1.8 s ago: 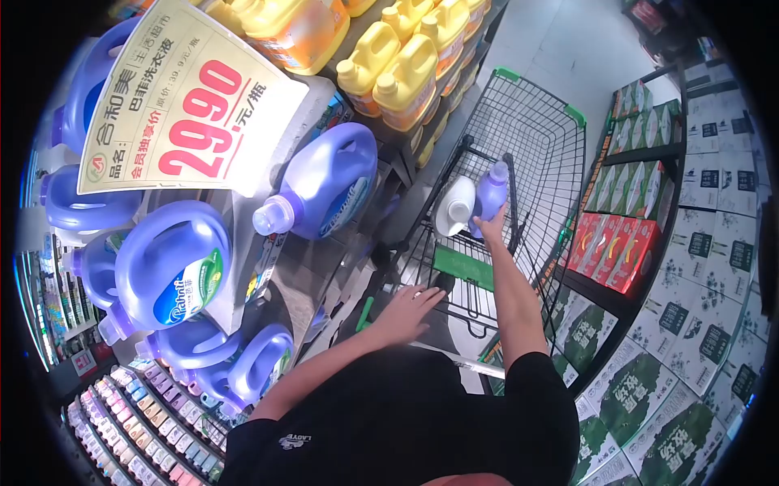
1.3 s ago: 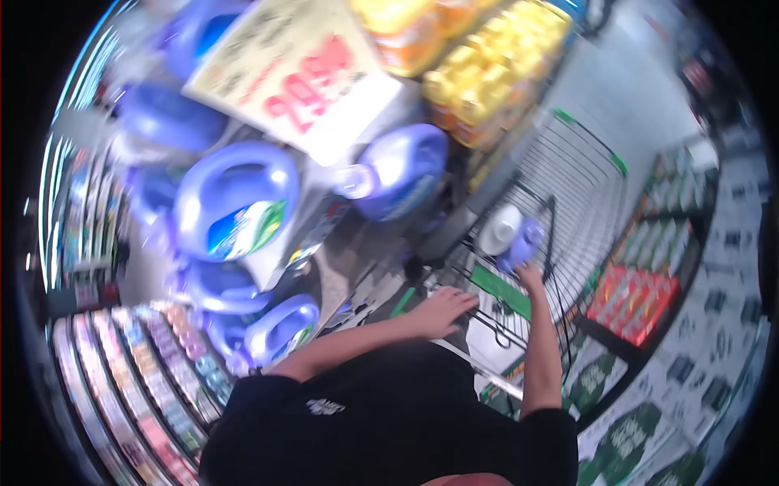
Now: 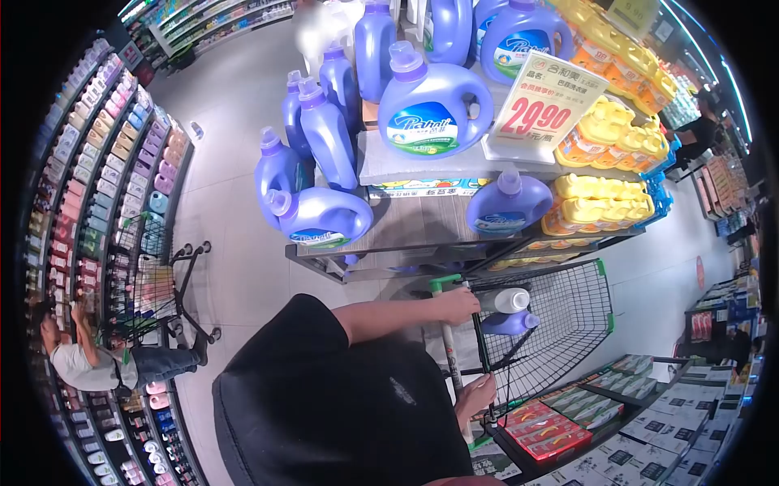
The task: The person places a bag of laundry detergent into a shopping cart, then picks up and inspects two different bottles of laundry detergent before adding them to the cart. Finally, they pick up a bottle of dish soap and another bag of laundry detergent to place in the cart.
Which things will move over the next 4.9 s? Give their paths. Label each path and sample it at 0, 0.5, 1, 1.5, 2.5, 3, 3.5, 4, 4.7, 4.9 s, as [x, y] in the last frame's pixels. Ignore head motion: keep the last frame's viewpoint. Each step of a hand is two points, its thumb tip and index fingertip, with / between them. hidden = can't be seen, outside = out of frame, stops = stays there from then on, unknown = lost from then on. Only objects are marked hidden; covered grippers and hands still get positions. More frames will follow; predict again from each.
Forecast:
black wire shopping cart with green trim: [536, 338] [528, 331] [515, 323] [523, 327] [584, 328] [599, 318] [612, 309] [620, 293] [629, 288] [631, 291]
left hand: [466, 319]/[476, 313] [462, 319]/[470, 313] [441, 315]/[453, 308] [435, 317]/[451, 302] [533, 314]/[543, 301] [560, 307]/[568, 295] [579, 308]/[586, 295] [598, 296]/[604, 282] [615, 282]/[618, 273] [621, 280]/[623, 271]
right hand: [487, 375]/[491, 373] [485, 375]/[491, 373] [462, 397]/[471, 395] [454, 403]/[468, 399] [554, 386]/[560, 383] [581, 375]/[586, 371] [599, 369]/[604, 364] [615, 354]/[620, 349] [627, 343]/[632, 338] [629, 337]/[635, 330]

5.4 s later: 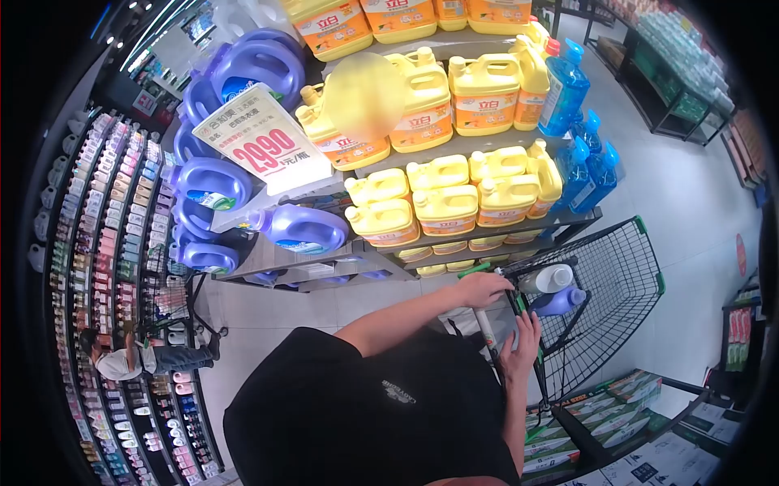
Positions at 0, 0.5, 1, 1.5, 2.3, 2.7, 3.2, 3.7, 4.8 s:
yellow detergent jug with orange label: [383, 224] [383, 224] [382, 245] [463, 231] [482, 291] [534, 338] [581, 349] [560, 327] [552, 330]
left hand: [500, 296]/[511, 289] [406, 256]/[412, 252] [410, 252]/[415, 241] [433, 285]/[447, 247] [499, 257]/[522, 270] [529, 277]/[546, 306] [508, 342]/[524, 322] [509, 341]/[524, 324] [499, 293]/[506, 275]
right hand: [515, 334]/[520, 318] [418, 257]/[405, 236] [381, 263]/[369, 243] [489, 215]/[502, 188] [441, 332]/[439, 295] [540, 350]/[558, 341] [588, 347]/[598, 345] [553, 332]/[565, 326] [531, 299]/[530, 291]

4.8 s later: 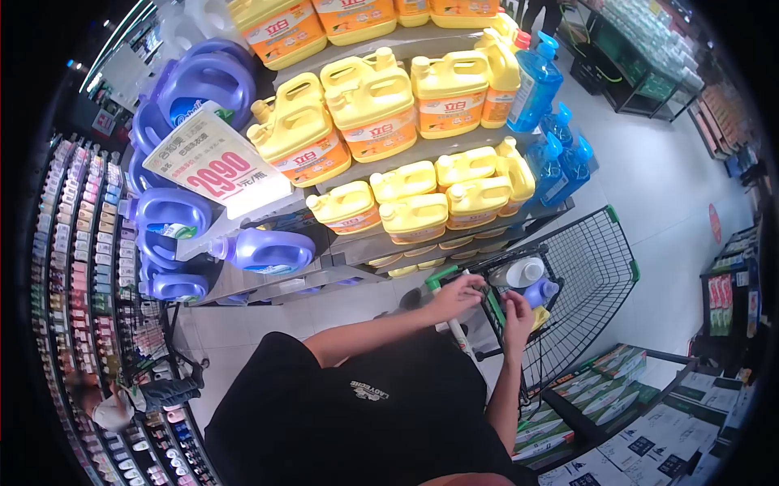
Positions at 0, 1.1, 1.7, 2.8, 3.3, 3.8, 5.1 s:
black wire shopping cart with green trim: [560, 292] [575, 288] [575, 288] [575, 288] [575, 288] [575, 288] [575, 303]
yellow detergent jug with orange label: [414, 217] [432, 243] [458, 248] [498, 304] [521, 341] [534, 376] [546, 336]
left hand: [477, 299]/[482, 279] [405, 282]/[414, 252] [424, 286]/[435, 261] [452, 316]/[458, 318] [488, 352]/[506, 317] [535, 344]/[535, 346] [499, 319]/[511, 307]
right hand: [510, 301]/[508, 293] [422, 240]/[450, 196] [472, 254]/[484, 237] [547, 270]/[527, 237] [590, 337]/[578, 303] [570, 402]/[578, 393] [544, 342]/[549, 336]

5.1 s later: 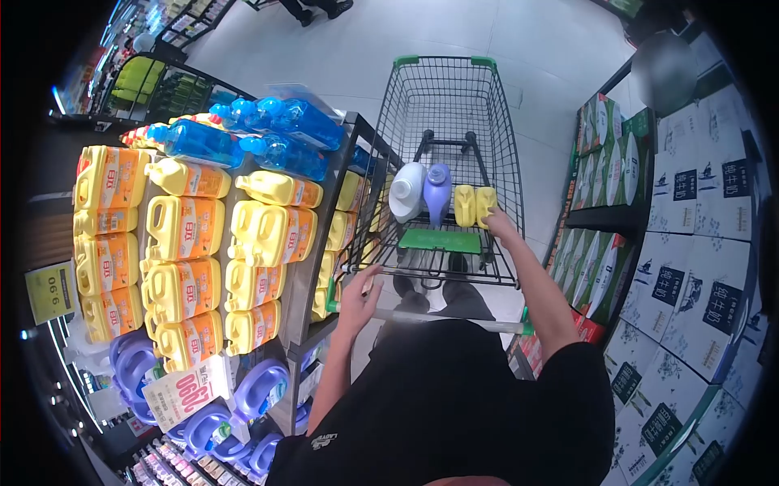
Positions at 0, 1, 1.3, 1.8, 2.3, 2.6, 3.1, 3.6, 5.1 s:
black wire shopping cart with green trim: [441, 176] [442, 127] [431, 101] [409, 53] [387, 29] [381, 19] outside [334, 2] [252, 35]
yellow detergent jug with orange label: [486, 205] [282, 30] stops
left hand: [380, 284]/[378, 265] [402, 214]/[397, 211] [401, 176]/[397, 176] [403, 118]/[401, 117] [395, 72]/[391, 74] [384, 58]/[380, 59] [375, 37]/[374, 41] [359, 29]/[359, 35] [292, 43]/[291, 52]
right hand: [483, 218]/[484, 206] [527, 220]/[526, 211] [526, 173]/[523, 164] [514, 99]/[512, 92] [488, 44]/[488, 42] [473, 29]/[473, 28] [451, 0]/outside outside outside

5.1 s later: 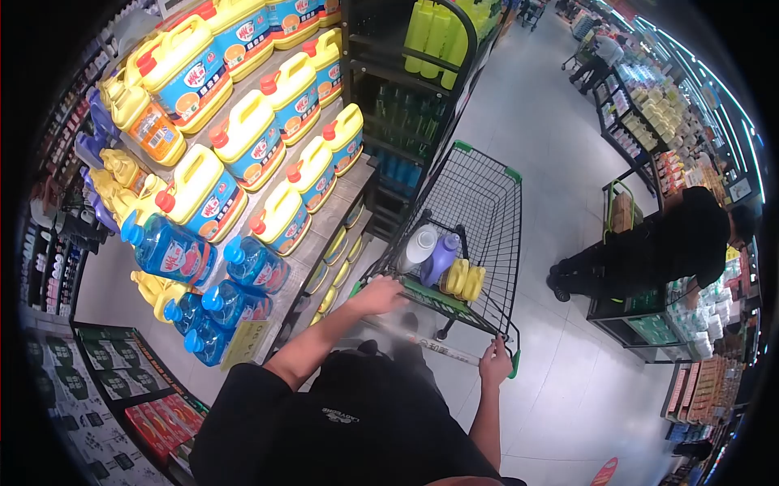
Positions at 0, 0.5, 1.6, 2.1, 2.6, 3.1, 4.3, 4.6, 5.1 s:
black wire shopping cart with green trim: [456, 243] [469, 226] [442, 222] stops
blue dish soap pump bottle: [257, 264] [257, 264] [257, 264] [248, 266] [254, 265] [273, 285] [359, 235] [337, 288] [347, 289]
left hand: [405, 304]/[400, 295] [419, 283]/[411, 277] [345, 286]/[340, 274] [298, 292]/[298, 288] [298, 293]/[301, 288] [293, 297]/[293, 288] [302, 268]/[333, 247] [280, 264]/[319, 232] [319, 245]/[359, 230]
right hand: [493, 346]/[498, 335] [495, 306]/[494, 297] [350, 264]/[346, 256] [232, 270]/[223, 229] [241, 280]/[231, 253] [263, 294]/[252, 274] [351, 208]/[363, 181] [329, 320]/[318, 287] [356, 306]/[354, 253]

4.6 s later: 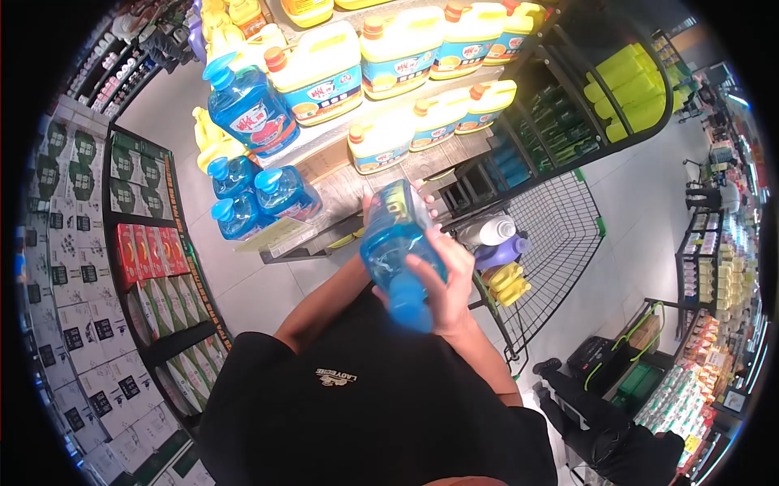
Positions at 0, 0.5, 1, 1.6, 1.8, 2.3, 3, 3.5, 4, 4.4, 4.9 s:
black wire shopping cart with green trim: [523, 255] [523, 255] [523, 255] [523, 255] [523, 255] [523, 255] [523, 255] [523, 255] [562, 251] [556, 247] [568, 250]
blue dish soap pump bottle: [402, 245] [413, 252] [525, 269] [518, 261] [508, 254] [510, 284] [542, 323] [563, 290] [541, 271] [535, 271] [534, 270]
left hand: [361, 190]/[420, 184] [411, 194]/[455, 205] [483, 268]/[487, 260] [478, 294]/[470, 253] [462, 283]/[449, 243] [451, 311]/[477, 270] [506, 314]/[518, 280] [510, 334]/[533, 314] [492, 316]/[503, 307] [487, 315]/[498, 309] [492, 317]/[508, 307]
right hand: [387, 285]/[404, 255] [422, 290]/[463, 249] [583, 264]/[585, 253] [578, 251]/[575, 235] [572, 242]/[572, 226] [560, 338]/[578, 268] [552, 334]/[585, 323] [569, 288]/[584, 294] [539, 264]/[558, 274] [534, 263]/[548, 276] [516, 280]/[525, 287]

